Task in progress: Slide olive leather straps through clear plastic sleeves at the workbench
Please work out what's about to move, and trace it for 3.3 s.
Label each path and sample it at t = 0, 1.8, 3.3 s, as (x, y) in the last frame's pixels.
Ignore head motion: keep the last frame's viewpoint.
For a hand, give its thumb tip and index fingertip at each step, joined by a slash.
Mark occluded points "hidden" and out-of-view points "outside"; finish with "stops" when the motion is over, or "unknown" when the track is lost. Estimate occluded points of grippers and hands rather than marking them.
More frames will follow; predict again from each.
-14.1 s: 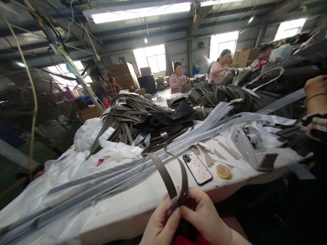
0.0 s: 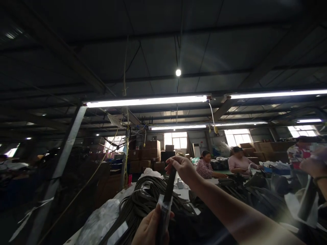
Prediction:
olive leather strap: (169, 187) outside hidden
clear plastic sleeve: (163, 216) outside hidden
right hand: (168, 160)/(167, 164) (258, 214)/(259, 216) unknown

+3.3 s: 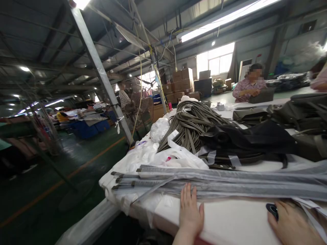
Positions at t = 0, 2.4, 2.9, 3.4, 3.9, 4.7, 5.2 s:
clear plastic sleeve: hidden hidden hidden outside outside (179, 219) (197, 231)

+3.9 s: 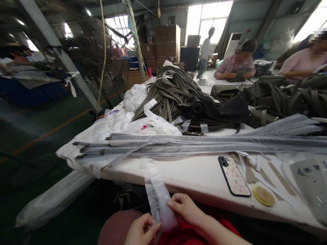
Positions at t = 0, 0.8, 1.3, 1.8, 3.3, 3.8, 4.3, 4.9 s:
clear plastic sleeve: (159, 199) (149, 175) (163, 182) (154, 192) (156, 193) (192, 179) (146, 196) (162, 214)
left hand: (161, 222)/(154, 230) (151, 185)/(155, 192) unknown
right hand: (168, 202)/(173, 207) (158, 192)/(159, 199) (164, 199)/(165, 207) (167, 204)/(164, 201) (175, 208)/(180, 216) (198, 180)/(195, 189) (174, 231)/(179, 237) (180, 218)/(171, 210)

